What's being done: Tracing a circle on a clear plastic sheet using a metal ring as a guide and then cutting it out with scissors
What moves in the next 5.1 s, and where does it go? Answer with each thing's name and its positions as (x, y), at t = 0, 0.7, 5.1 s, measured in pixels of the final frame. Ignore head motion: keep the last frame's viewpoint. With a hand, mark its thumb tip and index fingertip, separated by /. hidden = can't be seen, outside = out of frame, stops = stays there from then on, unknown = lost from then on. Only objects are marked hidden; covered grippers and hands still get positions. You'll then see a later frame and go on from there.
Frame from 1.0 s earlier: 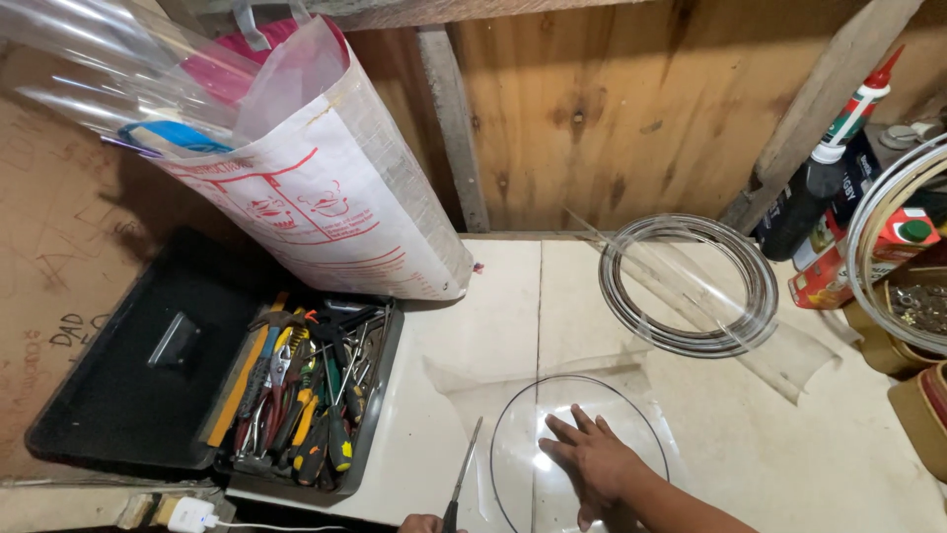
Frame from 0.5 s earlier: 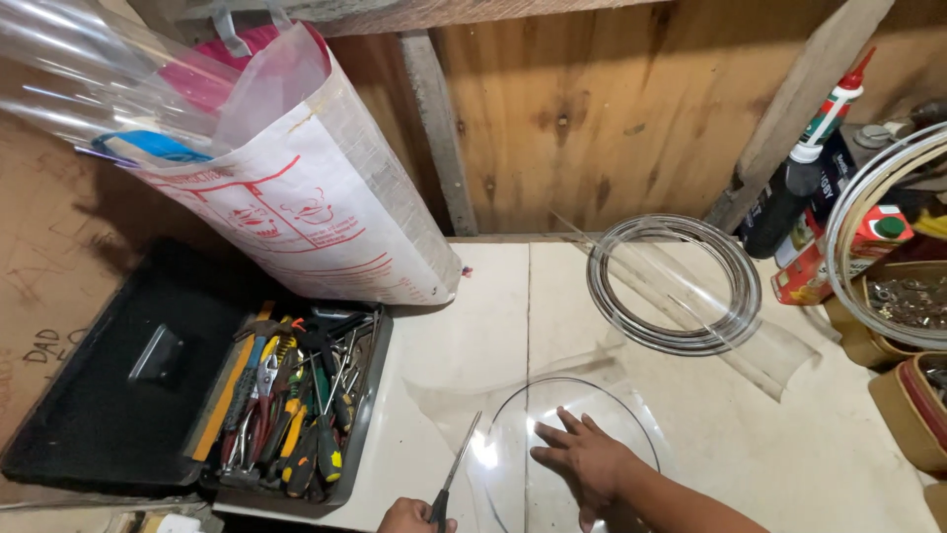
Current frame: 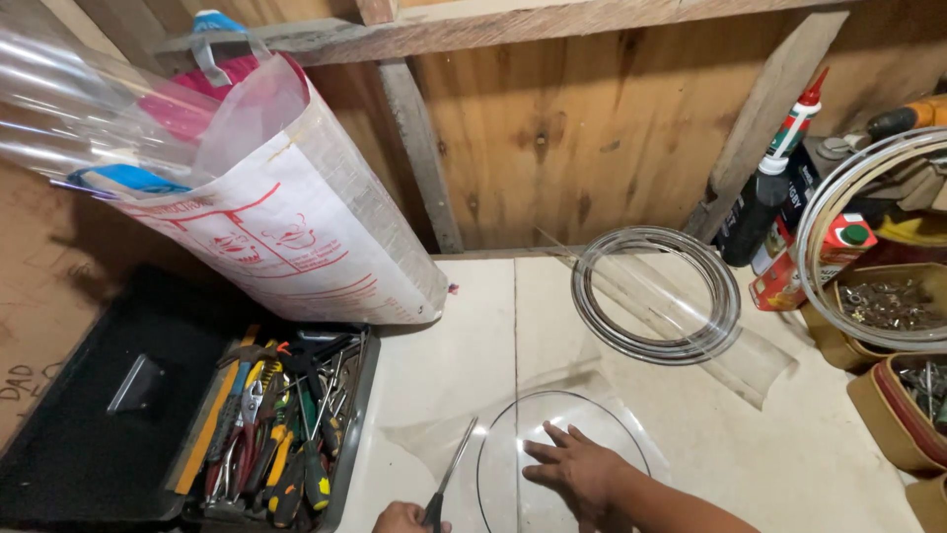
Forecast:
black-handled scissors: (443, 487) (443, 466) hidden
right hand: (580, 530)/(525, 473) outside/(529, 478) outside/(499, 479)

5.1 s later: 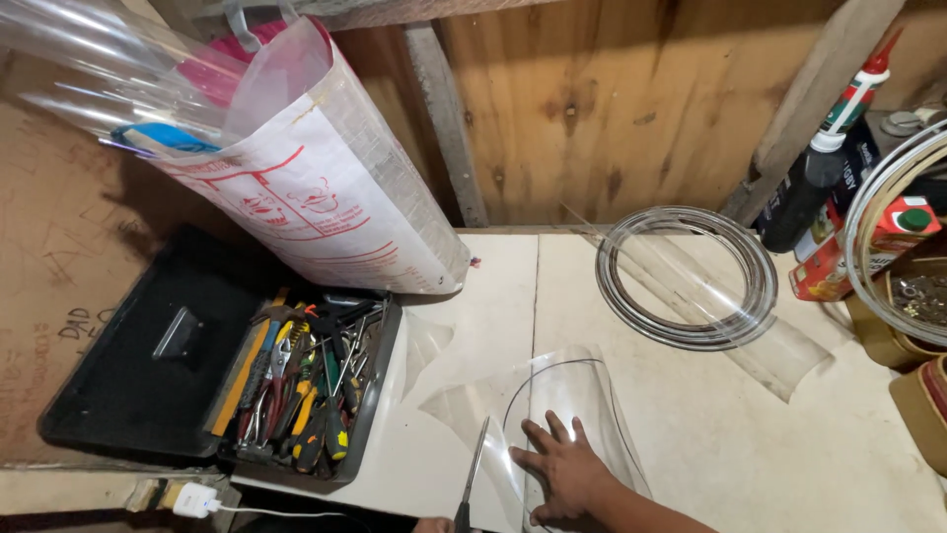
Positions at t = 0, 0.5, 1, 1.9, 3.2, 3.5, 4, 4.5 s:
black-handled scissors: hidden hidden hidden (465, 436) hidden (504, 415) (437, 392) (469, 392)
clear plastic sheet with traced circle: (562, 437) (560, 433) (559, 430) (561, 423) (529, 417) (542, 418) (577, 388) (673, 351)
right hand: (532, 526)/(509, 449) (536, 523)/(506, 454) (546, 503)/(508, 471) (553, 505)/(514, 480) (562, 468)/(576, 394) (578, 449)/(583, 409) (688, 419)/(654, 409) (739, 417)/(736, 385)

